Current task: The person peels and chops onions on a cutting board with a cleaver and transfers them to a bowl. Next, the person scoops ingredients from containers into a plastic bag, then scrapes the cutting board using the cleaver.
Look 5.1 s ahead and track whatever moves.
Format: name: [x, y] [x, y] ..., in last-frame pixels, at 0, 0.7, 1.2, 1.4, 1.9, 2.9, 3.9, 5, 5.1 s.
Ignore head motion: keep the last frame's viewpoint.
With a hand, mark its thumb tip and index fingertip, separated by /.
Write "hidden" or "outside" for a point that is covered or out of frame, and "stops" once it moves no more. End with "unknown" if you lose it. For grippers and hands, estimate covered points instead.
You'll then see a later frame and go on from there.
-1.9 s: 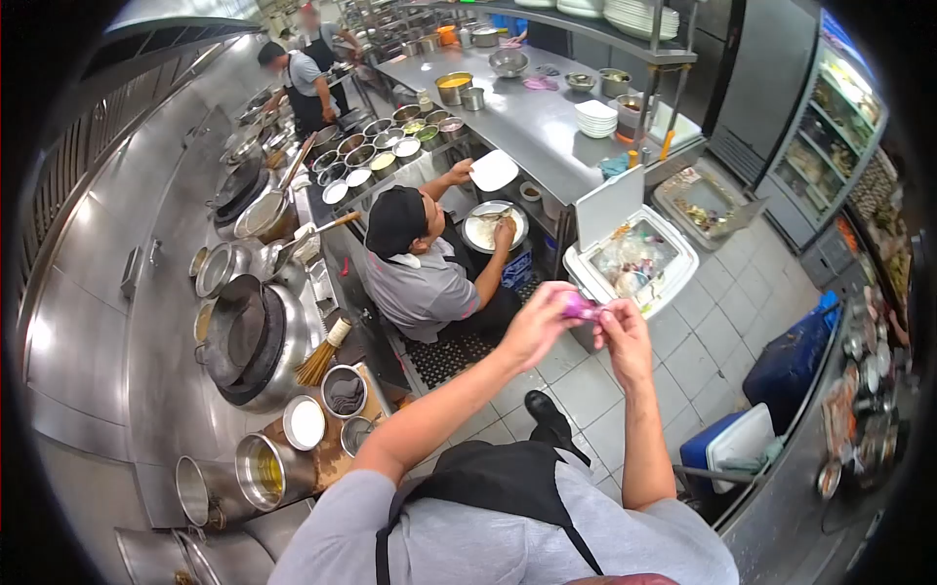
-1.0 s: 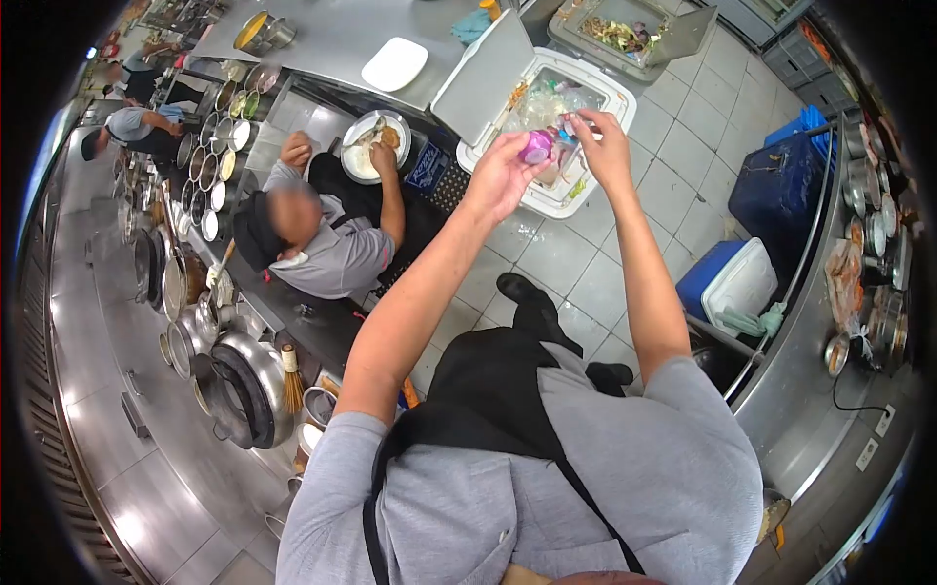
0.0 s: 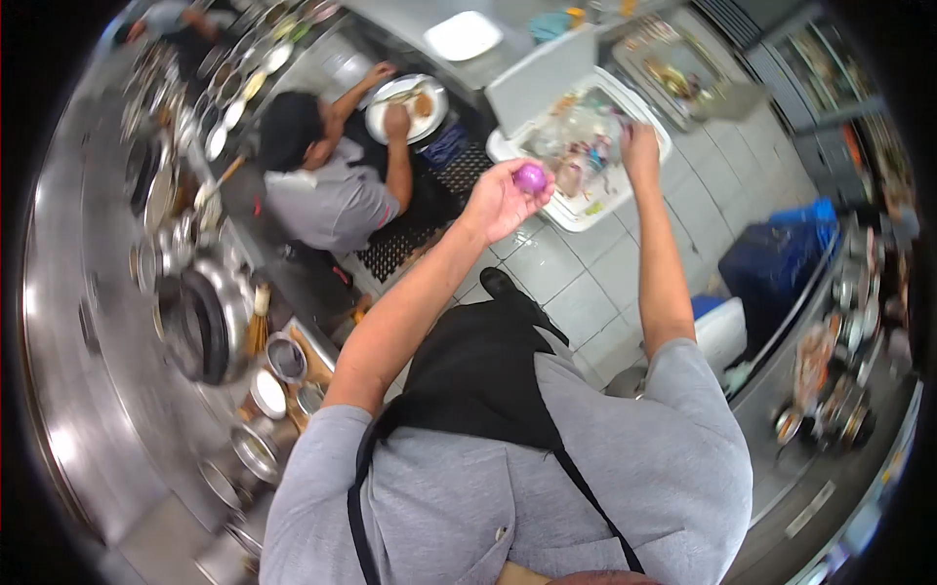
peeled red onion: [530, 178] [357, 484] [349, 521] [347, 532] stops
red onion with pale patch: hidden [346, 540] [346, 540] [344, 538] [337, 535] [332, 561] [311, 531] [307, 544] [305, 554]
cleaver with dark handle: hidden [334, 523] [334, 523] [333, 525] [317, 530] [329, 535] [322, 541] stops
left hand: [529, 165]/[544, 165] [348, 477]/[358, 487] [345, 545]/[341, 548] [343, 541]/[342, 542] [337, 537]/[333, 540] [334, 561]/[328, 565] [308, 540]/[306, 535] [300, 546]/[300, 543] [298, 559]/[296, 555]
right hand: [623, 128]/[629, 125] [359, 453]/[355, 447] [342, 525]/[340, 521] [349, 527]/[337, 529] [316, 540]/[318, 532] [333, 535]/[327, 535] [305, 534]/[303, 530] [302, 540]/[300, 535] [302, 548]/[300, 545]

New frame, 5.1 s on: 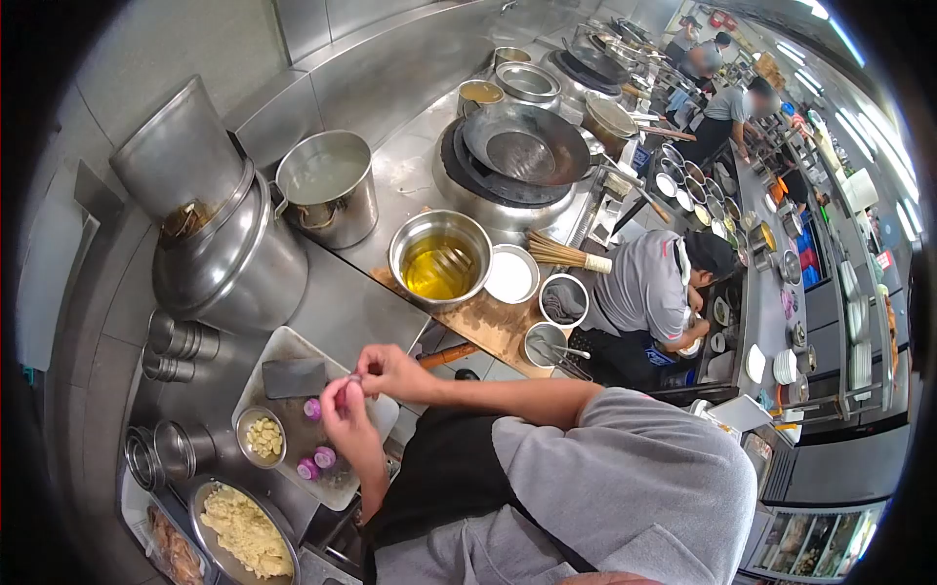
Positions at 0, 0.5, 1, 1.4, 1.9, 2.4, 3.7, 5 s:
red onion with pale patch: [346, 392] [345, 363] [388, 323] [385, 339] [360, 341] [378, 329] [400, 337] [407, 350]
left hand: [352, 388]/[346, 378] [333, 363]/[330, 350] [375, 321]/[374, 307] [371, 334]/[368, 320] [348, 334]/[354, 321] [367, 327]/[363, 311] [391, 334]/[383, 325] [409, 354]/[393, 337]
right hand: [359, 383]/[364, 378] [354, 354]/[353, 353] [395, 317]/[398, 313] [396, 321]/[397, 322] [387, 310]/[386, 312] [387, 316]/[386, 318] [408, 331]/[404, 324] [421, 343]/[420, 338]

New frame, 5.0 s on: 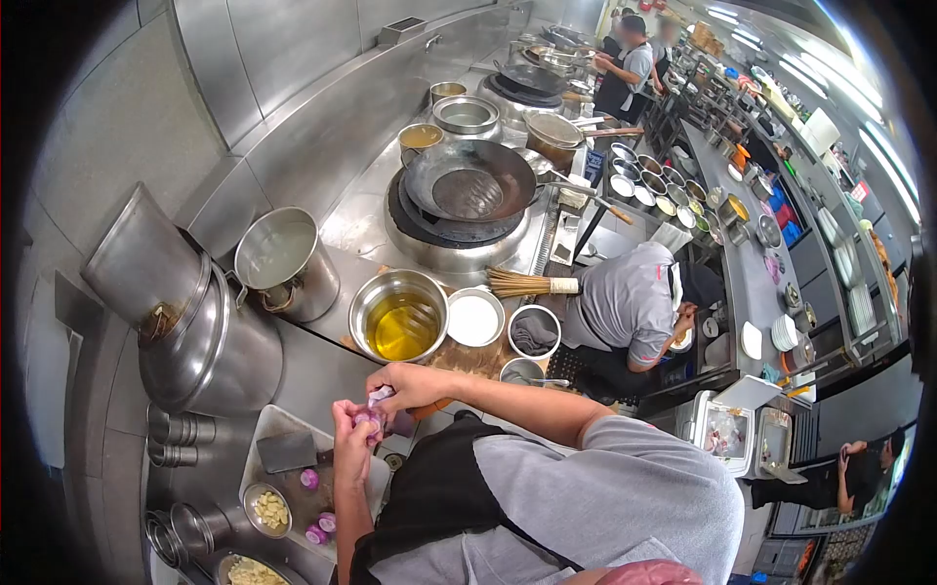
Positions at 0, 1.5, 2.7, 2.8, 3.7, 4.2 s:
red onion with pale patch: [366, 421] [313, 425] [585, 412] [635, 407] [736, 418] [609, 420]
left hand: [372, 423]/[355, 409] [297, 420]/[311, 408] [576, 401]/[575, 393] [629, 398]/[628, 389] [743, 403]/[738, 409] [606, 412]/[607, 409]
right hand: [379, 412]/[378, 406] [342, 400]/[331, 393] [606, 418]/[605, 412] [647, 410]/[646, 403] [774, 431]/[777, 432] [628, 444]/[627, 445]

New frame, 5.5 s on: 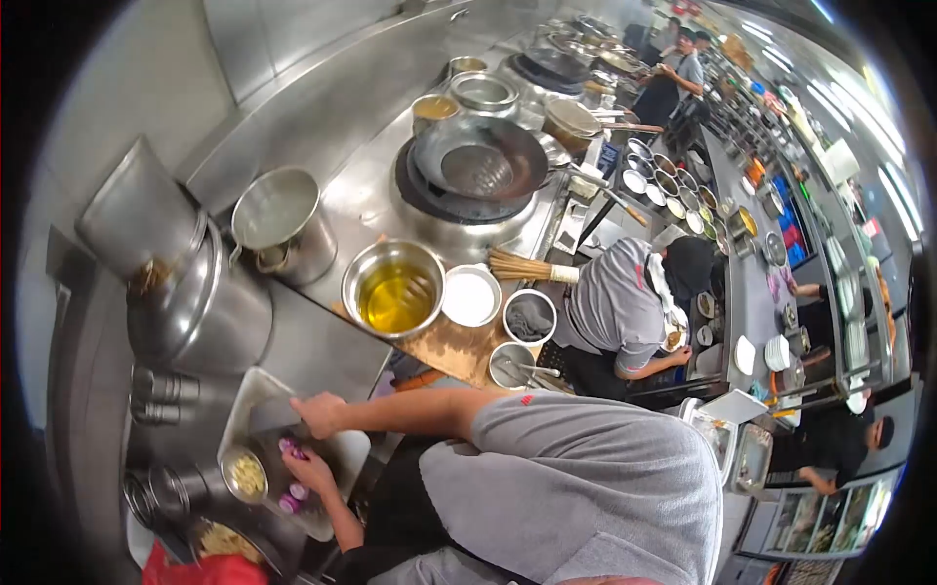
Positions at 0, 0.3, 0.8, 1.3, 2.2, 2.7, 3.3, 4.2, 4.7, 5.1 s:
red onion with pale patch: [299, 455] [278, 445] [268, 427] [276, 432] [274, 432] [265, 442] [294, 447] [294, 443] [295, 445] [293, 436]
cleaver with dark handle: [274, 414] [274, 401] [276, 396] [279, 406] [285, 422] [282, 421] [304, 424] [307, 437] [305, 443] [308, 410]
left hand: [302, 446]/[290, 448] [281, 437]/[268, 440] [274, 420]/[249, 423] [283, 423]/[266, 413] [270, 437]/[266, 433] [267, 464]/[255, 460] [298, 443]/[289, 444] [295, 451]/[291, 448] [296, 455]/[294, 455] [303, 438]/[282, 433]
right hand: [312, 429]/[303, 409] [310, 415]/[307, 406] [313, 407]/[311, 398] [312, 415]/[308, 407] [312, 421]/[311, 414] [312, 421]/[311, 413] [335, 423]/[335, 414] [337, 431]/[335, 427] [337, 438]/[336, 433] [336, 415]/[341, 414]

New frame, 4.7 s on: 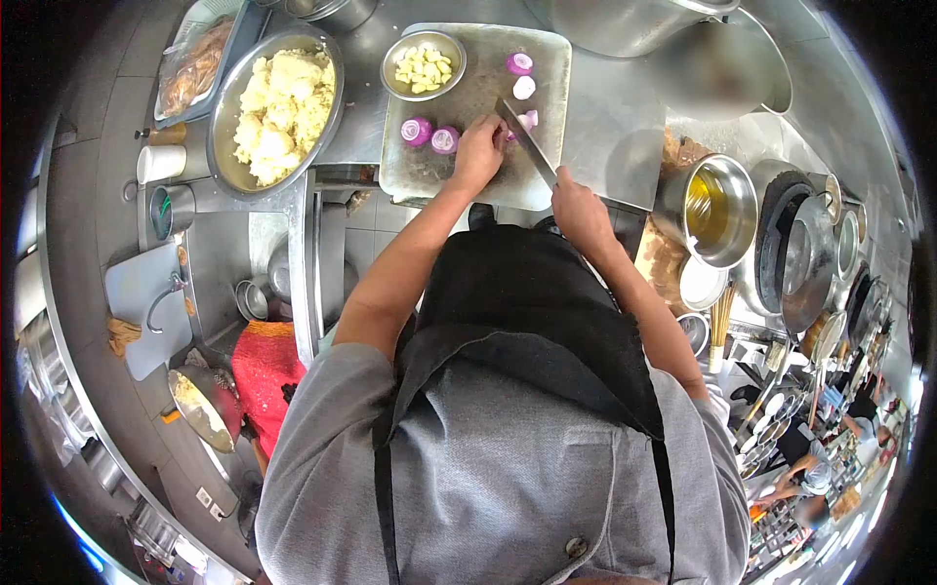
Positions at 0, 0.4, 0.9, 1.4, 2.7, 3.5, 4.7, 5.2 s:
peeled red onion: [520, 64] [520, 64] [520, 64] [520, 64] [520, 64] [520, 64] [520, 64] [513, 107]
red onion with pale patch: [517, 127] [528, 122] [523, 116] [438, 62] [429, 68] stops
cleaver with dark handle: [526, 140] [575, 137] [552, 148] [550, 128] [533, 141] [535, 140] [537, 110] [551, 111]
left hand: [503, 131]/[501, 128] [529, 135]/[525, 107] [530, 125]/[523, 108] [466, 81]/[464, 69] [507, 136]/[506, 124] [497, 126]/[493, 123] [461, 57]/[458, 39] [509, 110]/[505, 103]
right hand: [562, 189]/[564, 184] [595, 184]/[593, 188] [565, 189]/[562, 188] [569, 175]/[578, 175] [569, 192]/[572, 189] [568, 188]/[573, 184] [551, 157]/[556, 165] [573, 162]/[583, 157]

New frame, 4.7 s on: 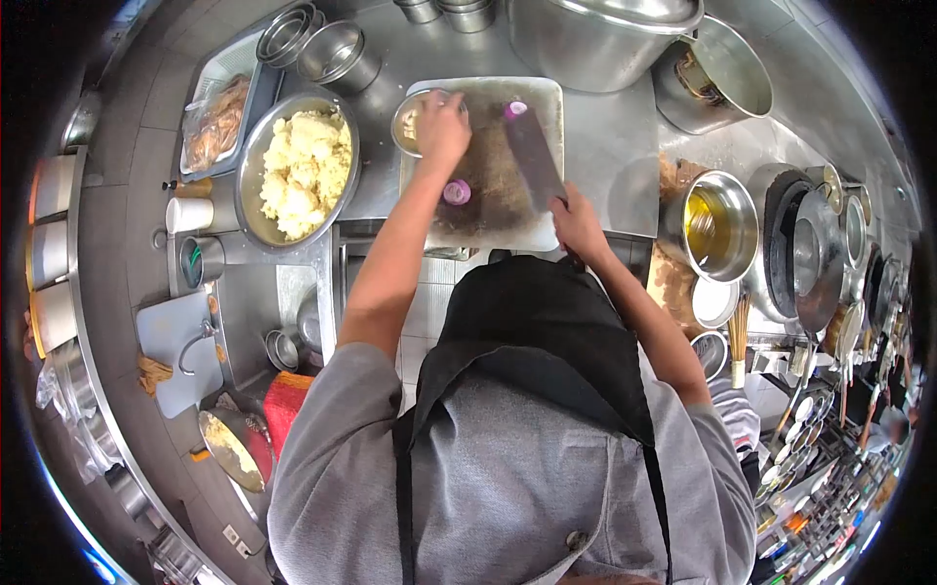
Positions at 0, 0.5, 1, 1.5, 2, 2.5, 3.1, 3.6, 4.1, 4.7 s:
peeled red onion: [515, 111] [515, 156] [515, 156] [508, 175] [500, 181] [503, 177] [506, 172] [511, 173] [513, 170] [503, 180]
cleaver with dark handle: [534, 156] [547, 156] [529, 152] [528, 177] [518, 183] [533, 203] [537, 177] [525, 179] stops
left hand: [462, 113]/[457, 96] [510, 159]/[507, 153] [515, 163]/[513, 149] [504, 176]/[503, 169] [499, 180]/[499, 175] [536, 122]/[531, 110] [505, 166]/[498, 165] [502, 179]/[500, 171] [497, 181]/[496, 176] [496, 179]/[492, 173]
right hand: [552, 199]/[557, 206] [572, 201]/[581, 196] [558, 185]/[563, 176] [564, 214]/[568, 210] [554, 223]/[557, 216] [557, 230]/[564, 225] [564, 214]/[571, 209] [564, 222]/[565, 217] stops

